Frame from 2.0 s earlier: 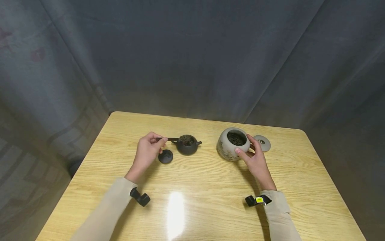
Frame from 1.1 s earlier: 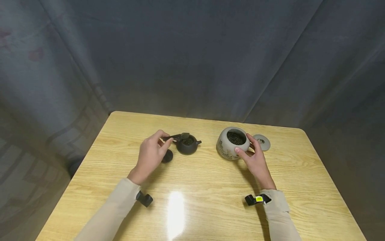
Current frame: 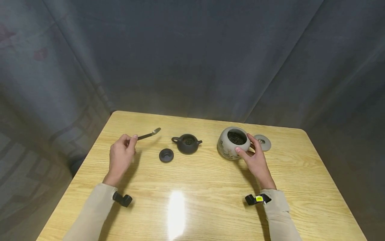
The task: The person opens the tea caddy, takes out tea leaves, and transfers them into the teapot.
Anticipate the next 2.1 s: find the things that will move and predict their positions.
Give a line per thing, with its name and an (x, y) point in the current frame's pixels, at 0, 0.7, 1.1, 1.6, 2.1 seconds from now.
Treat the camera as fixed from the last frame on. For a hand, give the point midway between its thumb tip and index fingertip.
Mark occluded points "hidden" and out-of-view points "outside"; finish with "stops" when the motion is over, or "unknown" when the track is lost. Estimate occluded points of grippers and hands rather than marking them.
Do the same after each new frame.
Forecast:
dark long-handled tea scoop: (145, 136) (133, 140) (132, 142) (134, 146) (134, 147)
left hand: (135, 140) (123, 148) (128, 156) (132, 161) (130, 160)

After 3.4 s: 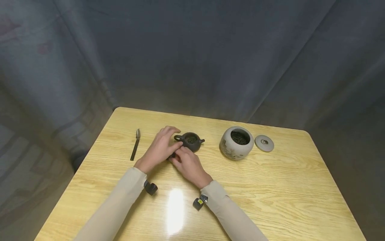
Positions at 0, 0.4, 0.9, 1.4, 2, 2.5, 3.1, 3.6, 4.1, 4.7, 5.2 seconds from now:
small dark teapot lid: (171, 155) (171, 155) (171, 155) (171, 155) (173, 156) (176, 147) (191, 136) stops
left hand: (183, 138) (189, 137) (192, 138) (180, 140) (174, 157) (176, 148) (192, 136) (193, 138) (196, 136) (214, 142) (237, 137)
right hand: (173, 159) (168, 157) (170, 158) (185, 146) (194, 141) (194, 141) (193, 141) (193, 141) (197, 142) (234, 156) (270, 154)

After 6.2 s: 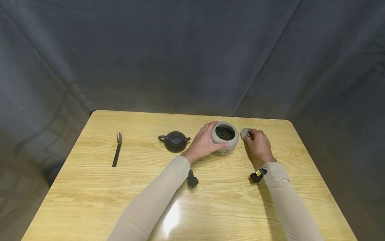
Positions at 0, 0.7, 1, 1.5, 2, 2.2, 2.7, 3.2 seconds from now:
round grey tea caddy lid: (248, 135) (248, 135) (249, 137) (251, 133) (231, 130) (226, 131) stops
right hand: (251, 134) (255, 135) (259, 134) (260, 129) (240, 126) (235, 126) (233, 127) (227, 127)

